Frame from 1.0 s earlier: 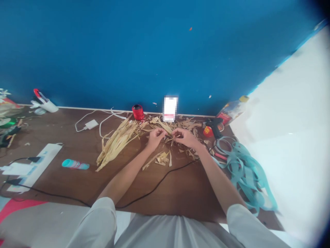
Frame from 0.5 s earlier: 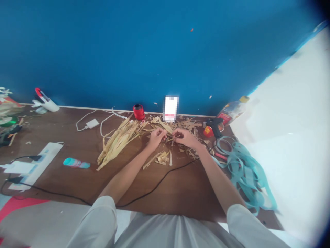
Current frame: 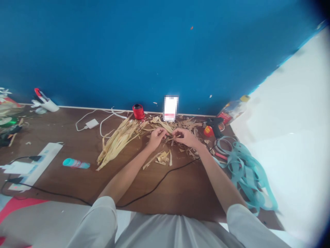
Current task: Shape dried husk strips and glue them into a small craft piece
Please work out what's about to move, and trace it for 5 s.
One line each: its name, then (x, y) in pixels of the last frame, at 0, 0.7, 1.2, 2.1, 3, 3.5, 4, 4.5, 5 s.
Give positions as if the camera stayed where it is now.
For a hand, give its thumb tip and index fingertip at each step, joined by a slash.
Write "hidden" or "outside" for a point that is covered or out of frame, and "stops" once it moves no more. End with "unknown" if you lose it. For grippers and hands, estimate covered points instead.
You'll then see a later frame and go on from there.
left hand: (166, 131)/(166, 133) (168, 134)/(169, 133) (170, 136)/(170, 137) (172, 139)/(173, 139) (171, 137)/(170, 139) (168, 134)/(169, 137) (169, 134)/(169, 138) (170, 135)/(169, 138) (171, 136)/(170, 140)
right hand: (175, 140)/(173, 136) (175, 140)/(173, 135) (176, 138)/(174, 134) (175, 138)/(174, 135) (186, 123)/(188, 133) (184, 124)/(185, 131) (180, 129)/(181, 121) (174, 136)/(172, 131) (173, 137)/(174, 137)

